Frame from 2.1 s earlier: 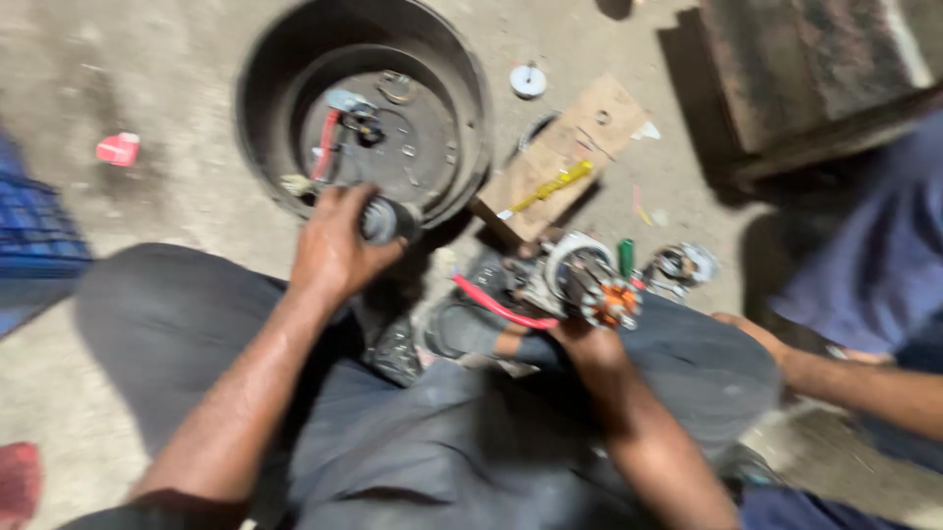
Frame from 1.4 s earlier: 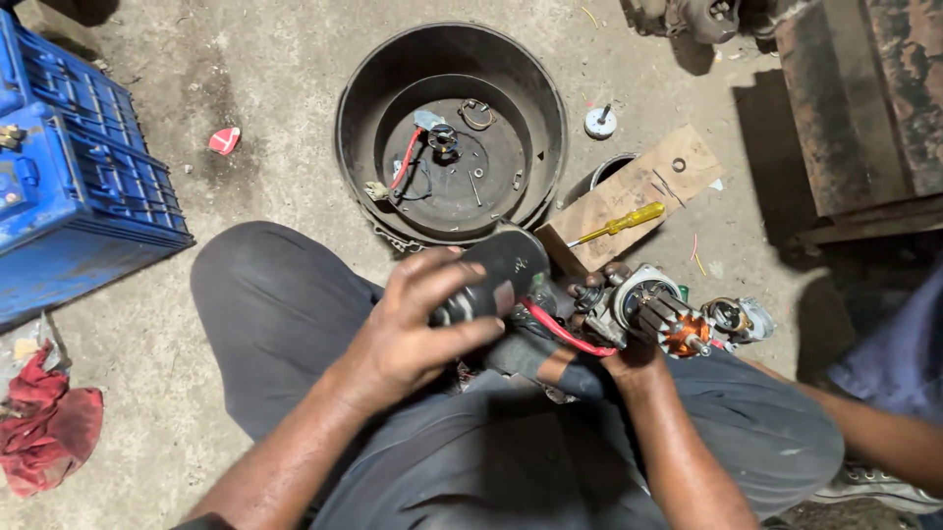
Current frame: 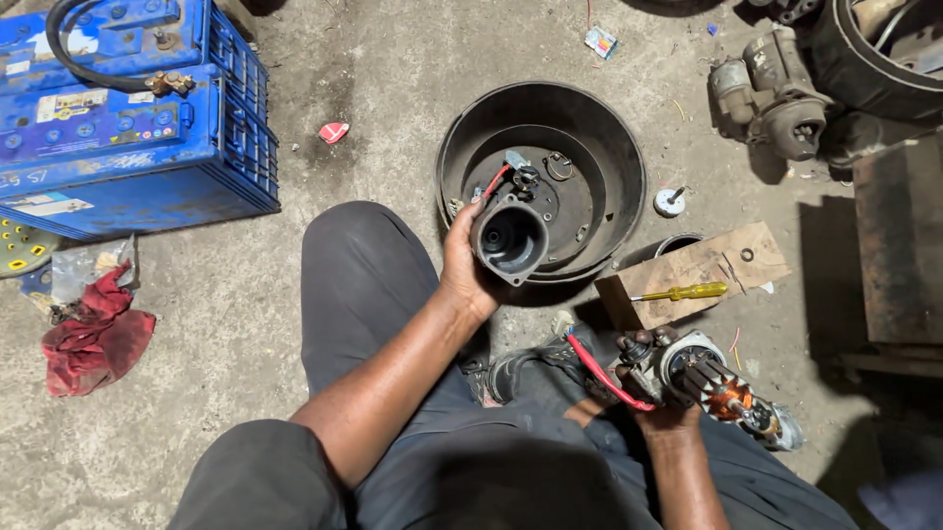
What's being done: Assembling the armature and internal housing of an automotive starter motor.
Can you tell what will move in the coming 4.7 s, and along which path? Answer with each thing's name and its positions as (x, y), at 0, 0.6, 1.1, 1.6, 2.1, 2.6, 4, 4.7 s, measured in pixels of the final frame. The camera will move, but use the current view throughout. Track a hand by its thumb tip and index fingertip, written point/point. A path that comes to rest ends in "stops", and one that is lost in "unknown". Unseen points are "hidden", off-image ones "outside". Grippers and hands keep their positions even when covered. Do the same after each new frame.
black cylindrical motor housing: (510, 240) (504, 245) (504, 248) (505, 244) (501, 244) (502, 246) (536, 266) (620, 345)
armature and metal gear housing with red cable: (687, 371) (685, 374) (684, 376) (681, 372) (679, 379) (674, 376) (696, 374) (628, 357)
left hand: (476, 198)/(516, 201) (473, 205)/(510, 205) (473, 207)/(512, 208) (474, 205)/(507, 203) (479, 201)/(512, 208) (482, 204)/(515, 209) (503, 246)/(526, 235) (630, 382)/(618, 297)
right hand: (694, 358)/(665, 332) (689, 365)/(661, 336) (693, 354)/(661, 336) (680, 356)/(655, 333) (717, 345)/(667, 340) (705, 343)/(660, 341) (702, 351)/(668, 341) (657, 347)/(628, 332)

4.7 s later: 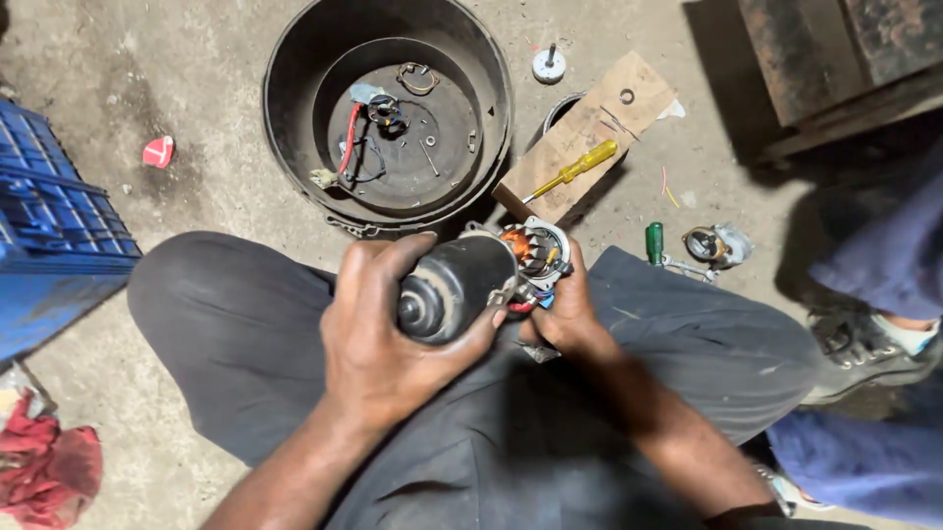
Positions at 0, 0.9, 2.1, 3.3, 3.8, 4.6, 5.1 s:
black cylindrical motor housing: (457, 284) (481, 271) (503, 320) (518, 314) (520, 312) (537, 306) (536, 304)
armature and metal gear housing with red cable: (538, 255) (531, 275) (554, 314) (567, 308) (567, 305) (575, 304) (565, 310)
left hand: (492, 312)/(423, 238) (508, 295)/(463, 228) (511, 323)/(495, 293) (532, 325)/(525, 293) (524, 301)/(518, 287) (545, 324)/(540, 286) (547, 334)/(538, 273)
right hand: (561, 231)/(528, 231) (558, 242)/(541, 245) (571, 290)/(563, 286) (582, 286)/(576, 282) (586, 283)/(578, 280) (590, 281)/(574, 283) (576, 273)/(560, 283)

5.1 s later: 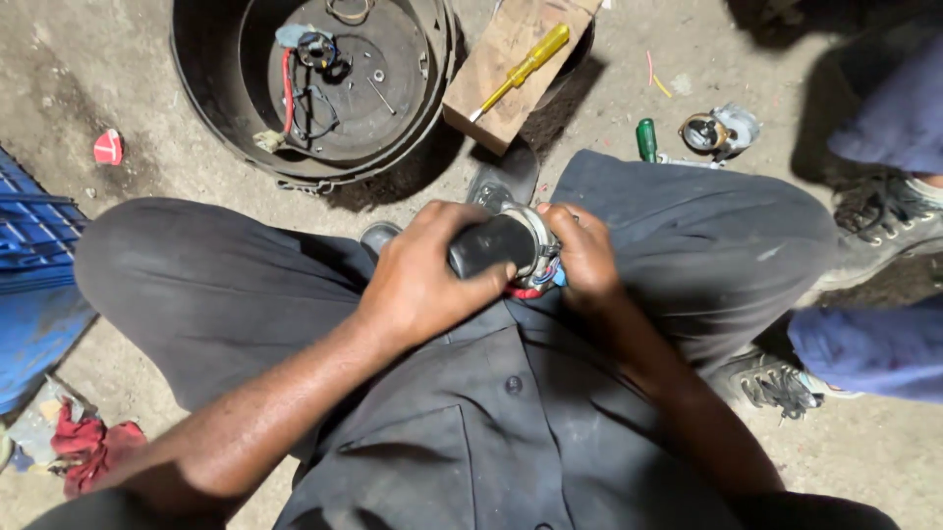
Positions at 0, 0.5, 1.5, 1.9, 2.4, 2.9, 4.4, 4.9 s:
black cylindrical motor housing: (492, 247) (507, 263) (528, 333) (516, 306) (502, 329) (500, 321) (500, 328) (473, 353)
armature and metal gear housing with red cable: (542, 250) (598, 230) (636, 277) (608, 249) (581, 271) (581, 275) (573, 263) (603, 307)
left hand: (508, 278)/(491, 213) (512, 311)/(493, 205) (534, 409)/(540, 287) (525, 383)/(522, 271) (512, 393)/(492, 281) (523, 377)/(518, 294) (517, 376)/(508, 291) (491, 428)/(494, 277)
right hand: (548, 208)/(533, 222) (600, 208)/(601, 175) (637, 300)/(621, 242) (605, 254)/(594, 224) (587, 305)/(551, 252) (578, 298)/(559, 254) (565, 275)/(547, 243) (602, 351)/(583, 265)

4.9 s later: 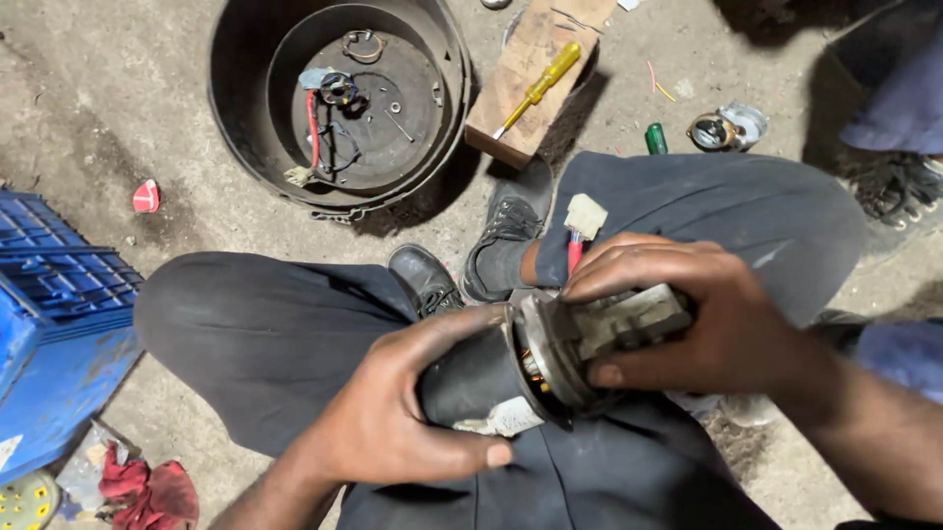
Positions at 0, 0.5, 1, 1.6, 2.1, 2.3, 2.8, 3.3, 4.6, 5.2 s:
black cylindrical motor housing: (479, 383) (361, 218) (422, 295) (558, 225) (523, 211) (524, 248) (547, 260) (527, 352) (576, 321) (316, 174)
armature and metal gear housing with red cable: (597, 336) (462, 333) (420, 431) (470, 310) (407, 219) (404, 252) (366, 321) (419, 391) (467, 334) (340, 277)
left hand: (498, 454)/(496, 311) (339, 206)/(331, 153) (407, 288)/(445, 206) (483, 391)/(405, 257) (391, 201)/(381, 193) (402, 237)/(392, 210) (388, 403)/(330, 241) (428, 452)/(427, 316) (482, 389)/(493, 286) (387, 244)/(382, 187)
right hand: (599, 377)/(576, 297) (477, 388)/(519, 247) (529, 279)/(501, 163) (605, 154)/(550, 165) (558, 204)/(528, 158) (530, 284)/(506, 218) (526, 364)/(464, 217) (540, 417)/(476, 322) (564, 346)/(529, 281) outside/(937, 169)

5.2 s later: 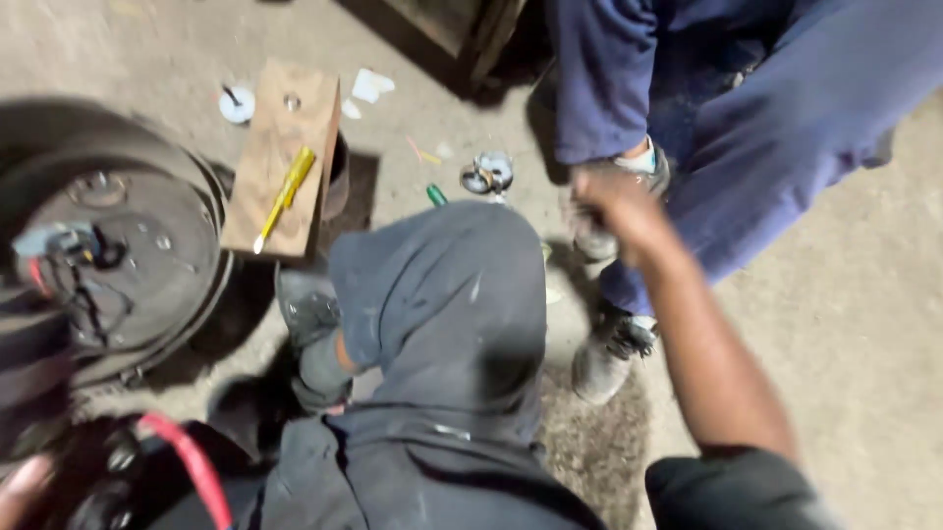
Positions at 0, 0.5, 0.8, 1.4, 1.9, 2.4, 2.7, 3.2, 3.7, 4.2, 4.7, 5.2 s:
black cylindrical motor housing: (29, 368) (371, 389) (338, 483) (330, 498) (336, 481) (326, 485) (330, 481) (320, 485) (328, 490) (336, 479) (334, 503) (325, 501)
armature and metal gear housing with red cable: (103, 471) (296, 439) outside outside outside outside outside outside outside outside outside outside
left hand: (158, 406)/(139, 349) (322, 484)/(296, 369) outside/(265, 471) outside outside outside outside outside/(222, 506) outside outside outside outside
right hand: (578, 184)/(569, 185) (570, 327)/(540, 256) outside/(269, 476) outside/(293, 482) outside/(308, 479) outside/(271, 482) outside/(295, 481) outside/(282, 464) outside/(280, 457) (383, 527)/(285, 460) outside/(277, 490) outside/(284, 468)

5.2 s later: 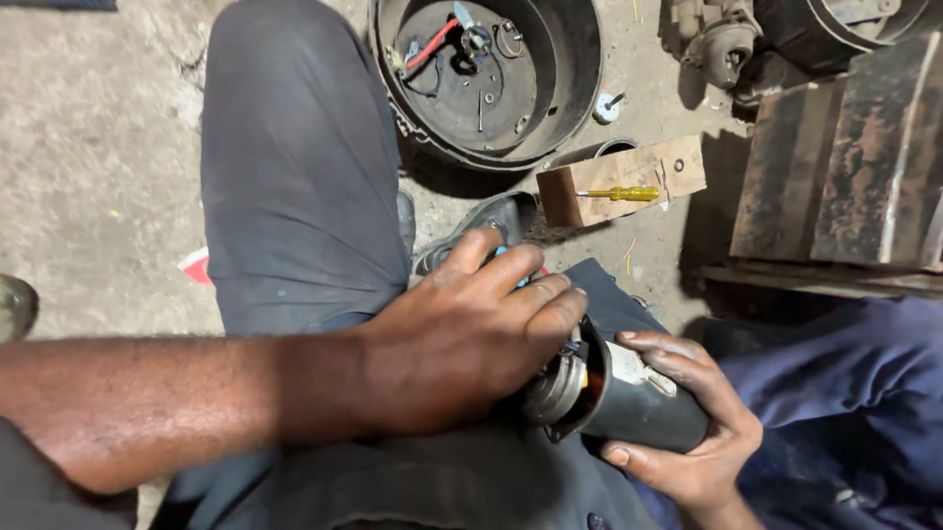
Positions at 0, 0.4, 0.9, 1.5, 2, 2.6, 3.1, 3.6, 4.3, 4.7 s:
black cylindrical motor housing: (642, 402) (620, 404) (628, 414) (677, 383) (727, 368) (671, 381) (664, 376) (666, 381) (720, 381) (706, 376)
armature and metal gear housing with red cable: (554, 374) (560, 390) (570, 400) (563, 333) (553, 218) (645, 364) (645, 353) (647, 350) (636, 338) (626, 337)
left hand: (529, 355)/(573, 292) (550, 360)/(566, 309) (539, 372)/(562, 310) (510, 323)/(540, 265) (582, 364)/(571, 326) (591, 356)/(580, 311) (606, 329)/(652, 254) (618, 324)/(672, 269) (564, 347)/(680, 261) (558, 343)/(671, 264)
right hand: (608, 447)/(646, 353) (584, 460)/(589, 347) (578, 447)/(608, 339) (628, 431)/(695, 335) (631, 413)/(713, 330) (602, 405)/(663, 314) (625, 400)/(667, 304) (627, 422)/(675, 314) (673, 429)/(734, 323) (652, 411)/(713, 319)

